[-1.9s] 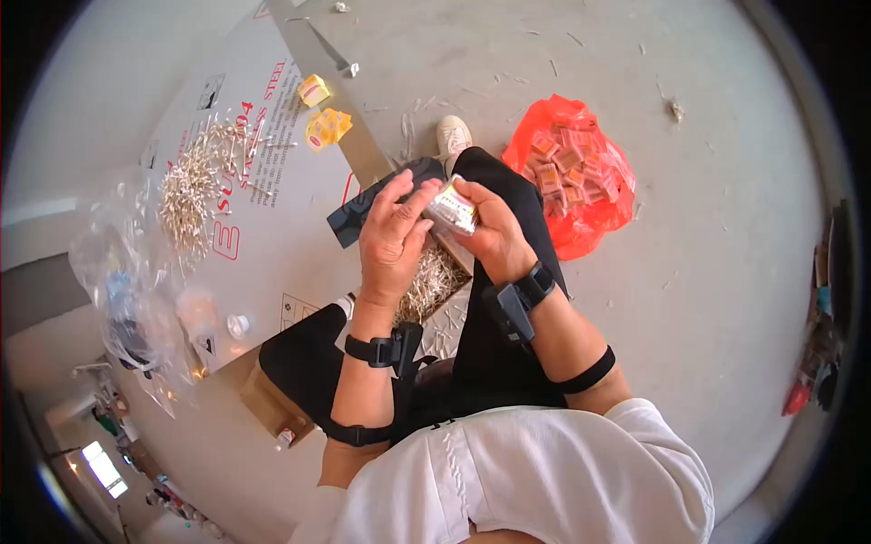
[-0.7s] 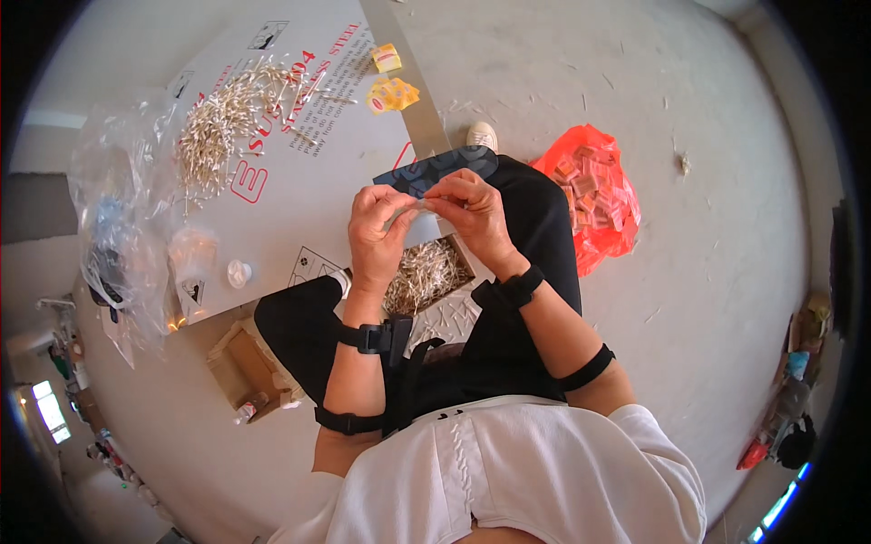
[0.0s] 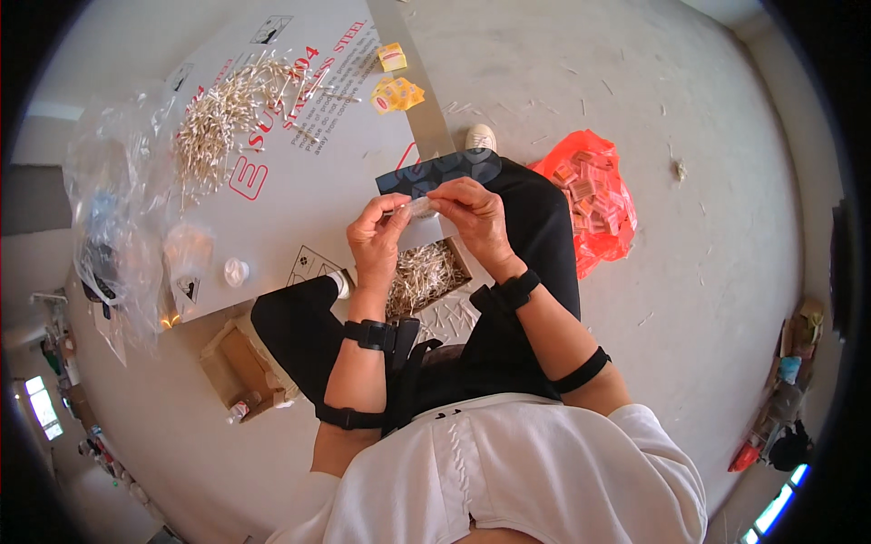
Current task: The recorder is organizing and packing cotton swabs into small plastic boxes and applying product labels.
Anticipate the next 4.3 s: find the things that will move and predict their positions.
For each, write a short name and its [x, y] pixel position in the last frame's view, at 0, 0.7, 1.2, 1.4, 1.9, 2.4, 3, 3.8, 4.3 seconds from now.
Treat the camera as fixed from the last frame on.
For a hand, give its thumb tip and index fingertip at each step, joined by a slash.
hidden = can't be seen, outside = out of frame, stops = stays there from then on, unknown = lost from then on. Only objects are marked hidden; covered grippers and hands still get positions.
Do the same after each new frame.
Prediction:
clear packet of cotton swabs with yellow label: [421, 207] [416, 210] [415, 213] [416, 215] [412, 216] [412, 218] [415, 222] [419, 234] [426, 252]
left hand: [407, 209]/[406, 201] [396, 200]/[401, 201] [396, 205]/[401, 204] [396, 209]/[398, 210] [403, 209]/[402, 212] [405, 213]/[404, 207] [406, 225]/[399, 218] [394, 249]/[391, 244] [408, 266]/[409, 262]
right hand: [434, 206]/[431, 198] [431, 208]/[431, 199] [431, 208]/[432, 203] [432, 207]/[432, 206] [418, 211]/[432, 210] [415, 209]/[428, 210] [423, 223]/[431, 218] [426, 242]/[436, 241] [441, 221]/[413, 235]

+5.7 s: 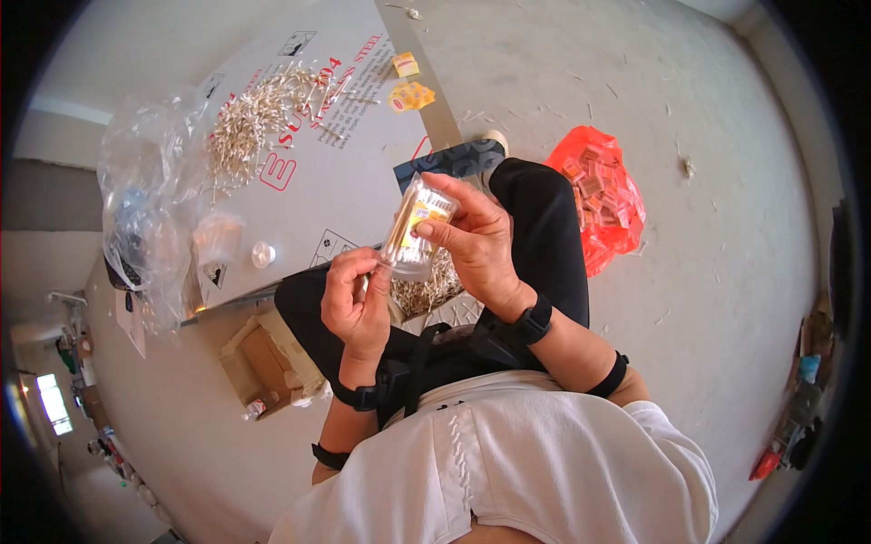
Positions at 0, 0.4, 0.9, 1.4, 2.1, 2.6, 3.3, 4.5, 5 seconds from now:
clear packet of cotton swabs with yellow label: [418, 226] [421, 226] [418, 232] [420, 231] [419, 230] [421, 230] [433, 213] [431, 227] [433, 227]
left hand: [388, 266]/[374, 265] [399, 269]/[378, 257] [396, 270]/[378, 259] [394, 266]/[377, 256] [398, 268]/[380, 267] [395, 258]/[384, 255] [385, 263]/[378, 266] [403, 264]/[402, 264] [405, 259]/[396, 255]
right hand: [418, 232]/[425, 176] [423, 225]/[428, 173] [418, 237]/[417, 183] [421, 235]/[422, 179] [424, 223]/[424, 180] [427, 219]/[427, 182] [445, 201]/[449, 168] [434, 214]/[440, 188] [430, 217]/[437, 175]

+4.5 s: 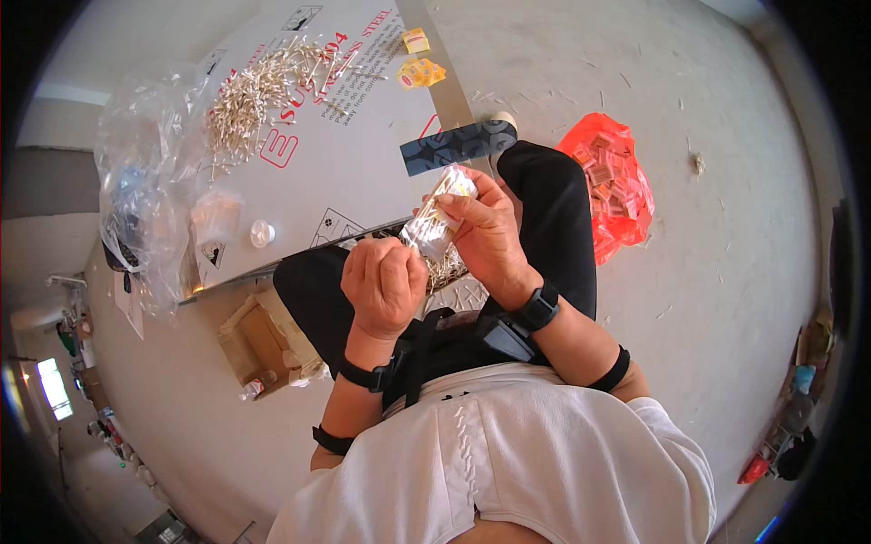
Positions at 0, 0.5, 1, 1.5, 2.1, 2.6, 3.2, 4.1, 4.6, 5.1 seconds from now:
clear packet of cotton swabs with yellow label: [438, 211] [440, 211] [441, 211] [437, 214] [442, 218] [443, 220] [430, 191] [427, 182] [427, 182] [427, 174]
left hand: [407, 248]/[407, 249] [410, 243]/[400, 239] [411, 250]/[403, 252] [416, 233]/[400, 234] [428, 244]/[421, 215] [420, 216]/[411, 214] [412, 186]/[404, 190] [424, 178]/[423, 177] [426, 183]/[424, 176] [419, 182]/[414, 172]
right hand: [442, 197]/[449, 170] [437, 199]/[446, 155] [448, 187]/[449, 156] [447, 189]/[444, 163] [448, 185]/[437, 173] [441, 195]/[433, 202] [441, 198]/[438, 177] [436, 178]/[437, 172] [436, 181]/[434, 172] [442, 178]/[438, 165]

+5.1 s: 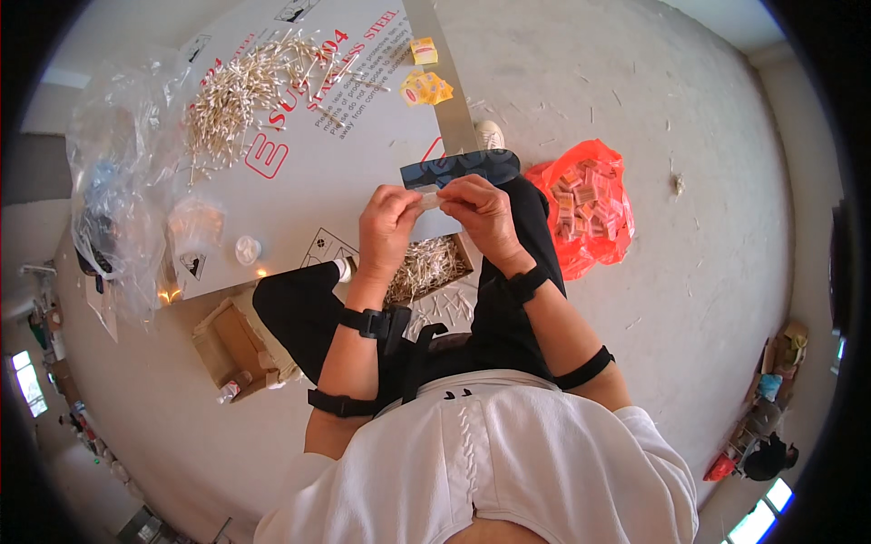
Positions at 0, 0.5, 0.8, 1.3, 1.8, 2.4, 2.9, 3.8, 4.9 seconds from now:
clear packet of cotton swabs with yellow label: [429, 201] [417, 183] [407, 196] [408, 196] [409, 197] [407, 200] [414, 205] [421, 216] [423, 217]
left hand: [419, 207]/[415, 199] [412, 211]/[407, 212] [412, 236]/[413, 216] [420, 250]/[422, 201] [400, 210]/[386, 208] [399, 199]/[388, 204] [400, 207]/[394, 204] [400, 204]/[400, 201] [405, 195]/[412, 207]
right hand: [444, 206]/[441, 193] [441, 207]/[443, 202] [433, 234]/[434, 229] [433, 237]/[434, 231] [430, 233]/[434, 228] [422, 200]/[432, 189] [412, 203]/[423, 203] [423, 208]/[422, 206] [425, 209]/[423, 204]

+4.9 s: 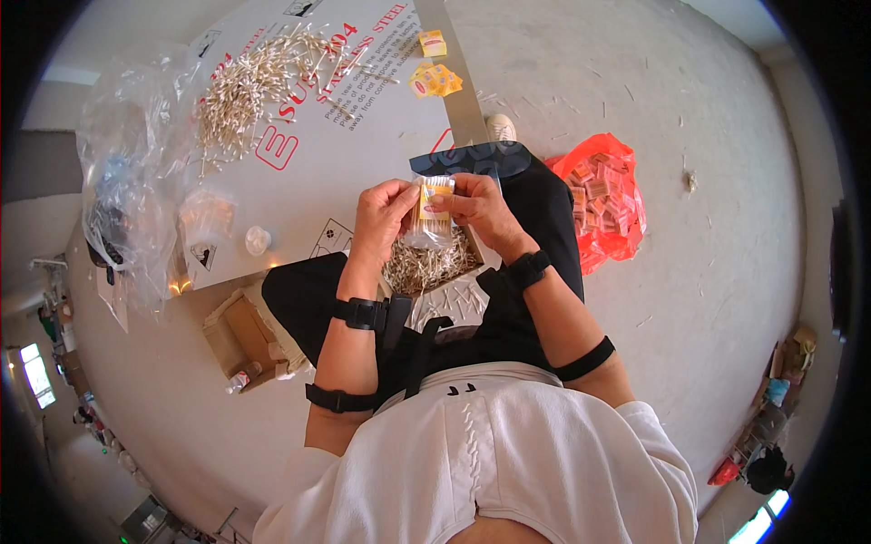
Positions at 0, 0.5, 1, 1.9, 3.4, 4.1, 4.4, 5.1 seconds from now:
clear packet of cotton swabs with yellow label: [433, 208] [444, 198] [431, 182] [436, 186] [439, 185] [440, 231] [443, 284] [459, 362]
left hand: [415, 186]/[422, 198] [439, 242]/[434, 159] [427, 217]/[412, 171] [432, 210]/[420, 152] [416, 209]/[417, 190] [423, 213]/[419, 209] [426, 262]/[418, 264] [431, 353]/[430, 360]
right hand: [435, 200]/[433, 195] [448, 183]/[438, 177] [429, 194]/[443, 177] [445, 214]/[437, 154] [453, 199]/[459, 209] [453, 213]/[449, 207] [451, 266]/[451, 262] [472, 345]/[470, 346]

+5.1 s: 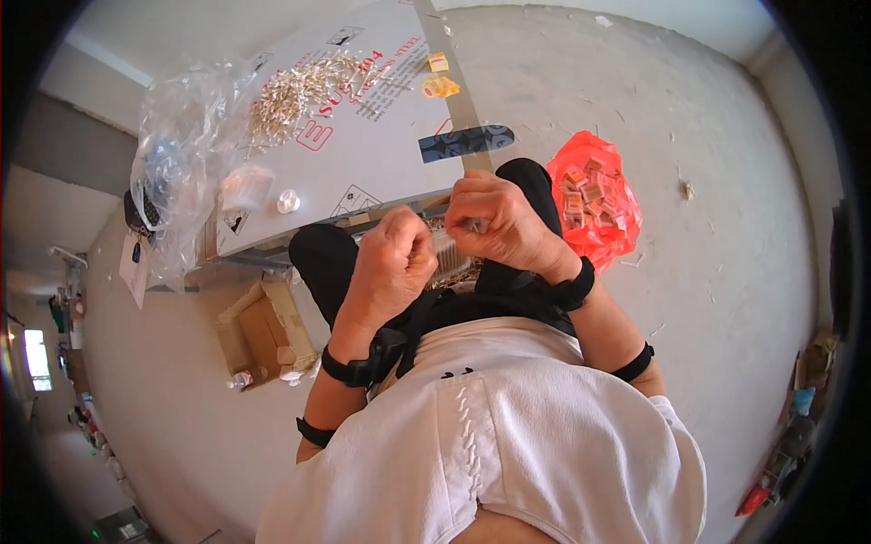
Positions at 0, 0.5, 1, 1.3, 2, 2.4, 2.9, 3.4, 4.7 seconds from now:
clear packet of cotton swabs with yellow label: [446, 248] [440, 203] [432, 174] [432, 174] [427, 177] [429, 187] [403, 187] [419, 166] [435, 192]
left hand: [421, 241]/[419, 238] [420, 196]/[416, 195] [422, 169]/[418, 174] [423, 167]/[420, 172] [406, 172]/[407, 164] [403, 182]/[403, 179] [367, 188]/[367, 177] [407, 220]/[400, 201] [443, 208]/[434, 175]
right hand: [458, 233]/[455, 227] [458, 190]/[453, 192] [438, 165]/[438, 165] [439, 166]/[440, 164] [440, 172]/[444, 167] [426, 181]/[425, 175] [452, 179]/[453, 171] [436, 174]/[422, 184] [435, 197]/[424, 180]

